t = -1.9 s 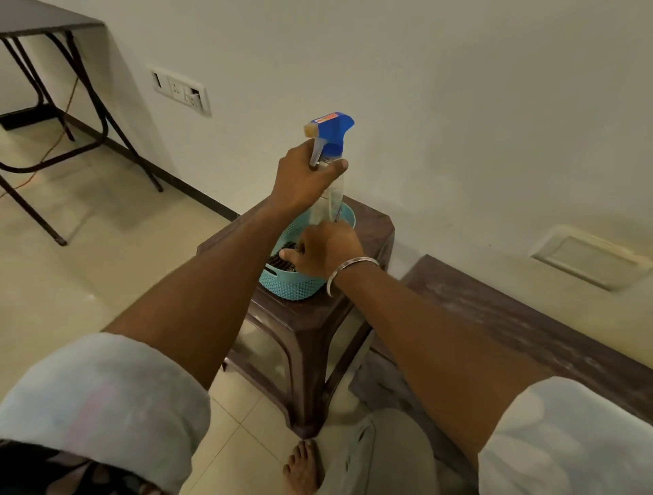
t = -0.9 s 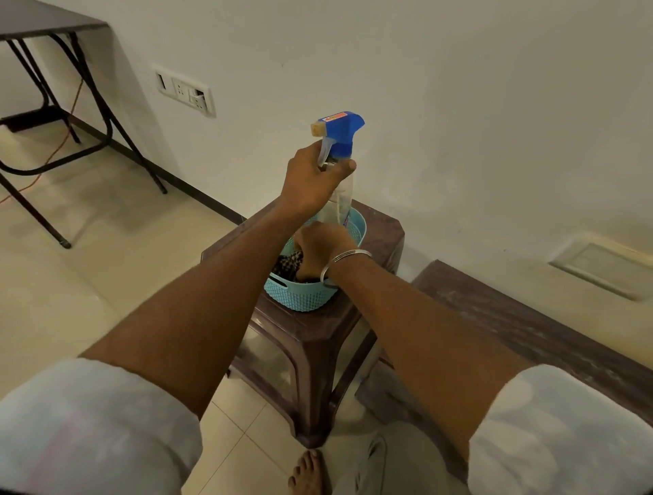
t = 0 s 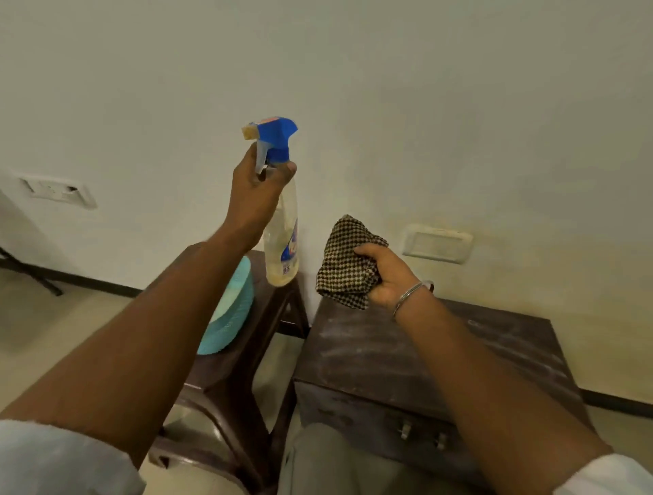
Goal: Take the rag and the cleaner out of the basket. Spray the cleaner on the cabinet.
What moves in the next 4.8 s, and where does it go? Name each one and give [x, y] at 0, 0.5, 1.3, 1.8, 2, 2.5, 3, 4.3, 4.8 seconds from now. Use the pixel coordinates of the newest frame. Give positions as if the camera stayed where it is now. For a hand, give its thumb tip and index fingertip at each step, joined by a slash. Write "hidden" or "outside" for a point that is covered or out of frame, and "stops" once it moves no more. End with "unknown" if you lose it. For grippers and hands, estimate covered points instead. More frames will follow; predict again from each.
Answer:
clear spray bottle with blue trigger head: [282, 211] [383, 293] [411, 325] [397, 323] [399, 326] [370, 341] [369, 348] [353, 338] [357, 354]
black and beige checkered rag: [347, 262] [499, 301] [543, 315] [537, 323] [541, 325] [548, 340] [548, 343] [537, 349] [537, 351]
left hand: [290, 163]/[285, 152] [399, 250]/[398, 240] [444, 291]/[427, 270] [426, 273]/[426, 259] [450, 295]/[446, 286] [440, 319]/[423, 307] [428, 319]/[423, 317] [404, 298]/[393, 299] [416, 324]/[408, 322]
right hand: [350, 256]/[344, 252] [468, 293]/[459, 286] [490, 305]/[478, 293] [478, 311]/[467, 298] [483, 315]/[470, 297] [506, 329]/[488, 301] [508, 326]/[490, 300] [500, 324]/[479, 303] [497, 324]/[477, 302]

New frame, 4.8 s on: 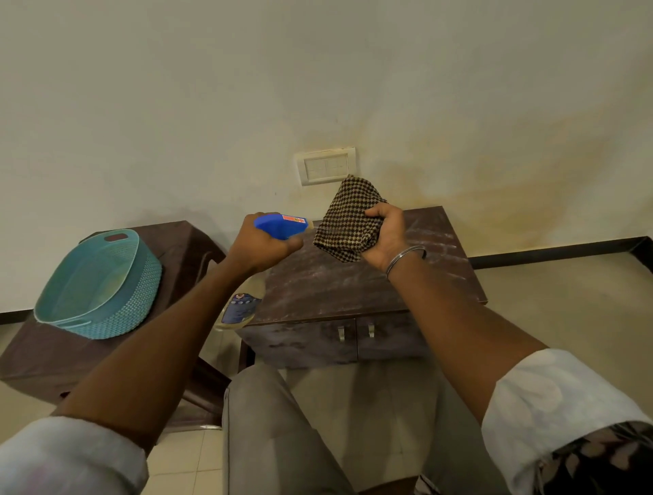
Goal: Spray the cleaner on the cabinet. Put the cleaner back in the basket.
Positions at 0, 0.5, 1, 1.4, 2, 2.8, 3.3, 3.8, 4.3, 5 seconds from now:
clear spray bottle with blue trigger head: [252, 281] [254, 283] [239, 283] [187, 239] outside [61, 262] [72, 241] [68, 244] [60, 261] [96, 291]
black and beige checkered rag: [349, 218] [336, 219] [319, 222] [258, 201] [139, 217] [213, 242] [260, 258] [281, 250] [269, 271] [251, 267]
left hand: [298, 238]/[290, 238] [295, 234]/[287, 237] [279, 232]/[267, 234] [194, 159]/[193, 168] outside [31, 212]/[20, 223] [135, 256]/[80, 257] [82, 234]/[71, 244] [78, 251]/[61, 264] [111, 269]/[69, 266]
right hand: [362, 215]/[349, 204] [350, 214]/[338, 204] [333, 216]/[324, 207] [276, 197]/[261, 183] [142, 210]/[142, 201] [211, 240]/[209, 237] [261, 252]/[259, 250] [281, 245]/[279, 243] [266, 269]/[268, 266] [248, 268]/[256, 263]

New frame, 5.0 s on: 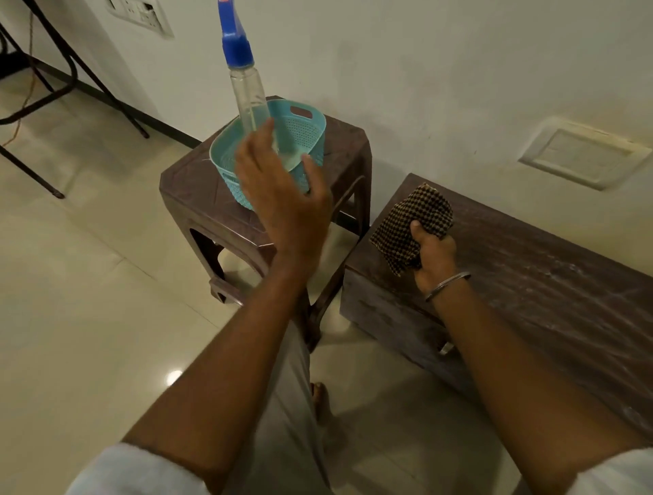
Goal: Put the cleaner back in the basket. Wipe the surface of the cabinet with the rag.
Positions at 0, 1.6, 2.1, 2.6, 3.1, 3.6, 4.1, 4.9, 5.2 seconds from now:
black and beige checkered rag: [410, 226] [360, 256] [369, 242] [378, 234] [390, 216] [392, 218] [388, 215] [399, 186] [402, 184]
left hand: [306, 153]/[271, 126] [343, 251]/[343, 249] [350, 231]/[357, 229] [355, 205]/[370, 222] [356, 190]/[357, 209] [366, 182]/[367, 199] [357, 184]/[365, 194] [359, 177]/[368, 190] [365, 173]/[369, 189]
right hand: [409, 225]/[415, 224] [368, 265]/[363, 254] [379, 251]/[374, 241] [382, 238]/[380, 225] [392, 216]/[392, 204] [394, 222]/[392, 208] [395, 216]/[391, 206] [404, 190]/[404, 186] [407, 186]/[406, 180]

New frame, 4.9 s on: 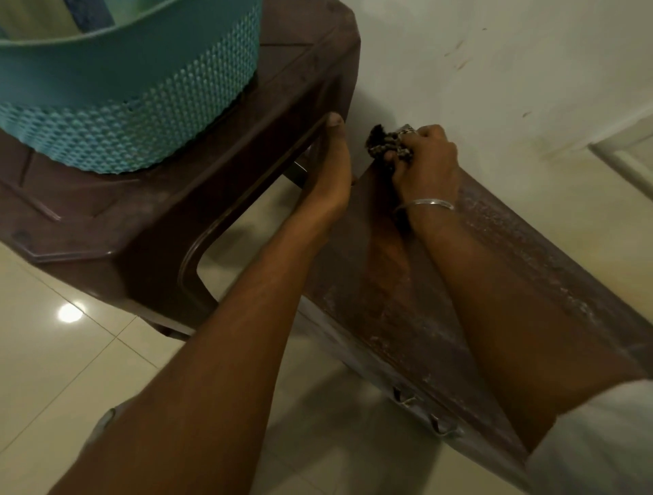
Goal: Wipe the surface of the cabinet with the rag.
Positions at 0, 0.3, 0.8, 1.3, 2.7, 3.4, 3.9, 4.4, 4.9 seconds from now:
black and beige checkered rag: [391, 144] [396, 141] [411, 132] [416, 129] [436, 148] [436, 171] [433, 177] [427, 174] [425, 177]
left hand: [332, 113]/[339, 140] [349, 108]/[343, 138] [351, 113]/[346, 149] [353, 123]/[347, 163] [365, 151]/[368, 177] [379, 157]/[375, 188] [378, 161]/[368, 185] [378, 161]/[372, 187] [372, 159]/[363, 182]
right hand: [398, 154]/[397, 145] [403, 146]/[402, 136] [417, 137]/[421, 130] [422, 138]/[430, 137] [448, 158]/[457, 153] [445, 185]/[451, 176] [446, 185]/[447, 176] [441, 188]/[439, 174] [435, 188]/[437, 173]

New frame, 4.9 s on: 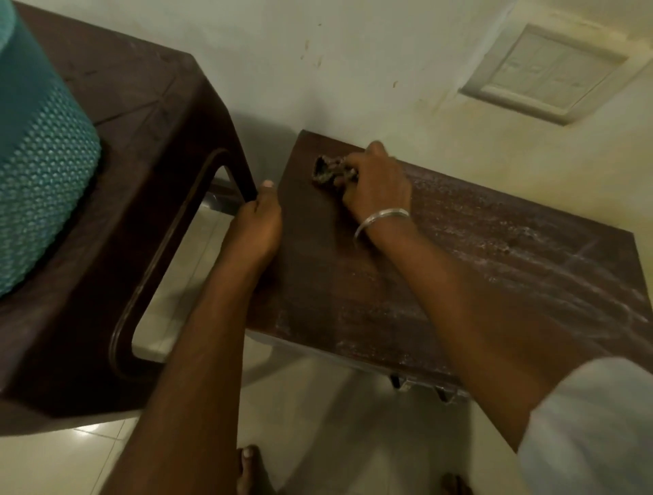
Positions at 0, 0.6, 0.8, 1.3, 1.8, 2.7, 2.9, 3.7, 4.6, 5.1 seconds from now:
black and beige checkered rag: [335, 171] [320, 163] [298, 204] [286, 200] [269, 252] [285, 303] [288, 282] [340, 289] [354, 285] [357, 263]
left hand: [269, 178]/[277, 199] [264, 171]/[278, 197] [248, 178]/[284, 198] [227, 214]/[268, 212] [211, 269]/[245, 255] [239, 257]/[256, 239] [249, 264]/[258, 242] [296, 290]/[283, 288] [307, 296]/[304, 267] [304, 293]/[303, 263]
right hand: [348, 178]/[344, 164] [336, 171]/[331, 155] [321, 207]/[307, 188] [304, 203]/[294, 185] [289, 264]/[280, 238] [292, 326]/[285, 301] [301, 300]/[292, 279] [360, 315]/[355, 289] [379, 312]/[367, 284] [383, 286]/[367, 259]

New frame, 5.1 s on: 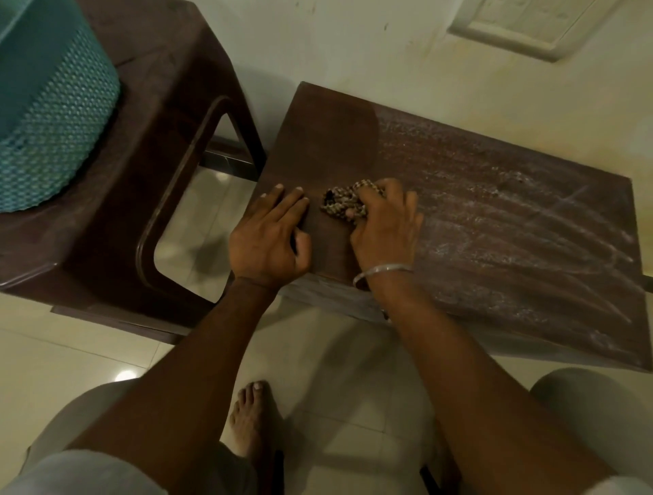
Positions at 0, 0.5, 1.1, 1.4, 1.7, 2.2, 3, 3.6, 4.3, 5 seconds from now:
black and beige checkered rag: [348, 201] [357, 172] [362, 155] [366, 135] [364, 147] [370, 125] [362, 122] [373, 145] [380, 125] [372, 176]
right hand: [372, 221]/[358, 197] [375, 189]/[368, 166] [378, 169]/[375, 144] [376, 145]/[375, 121] [376, 157]/[376, 133] [379, 131]/[382, 115] [378, 129]/[377, 112] [386, 150]/[386, 130] [388, 130]/[393, 116] [387, 186]/[384, 168]

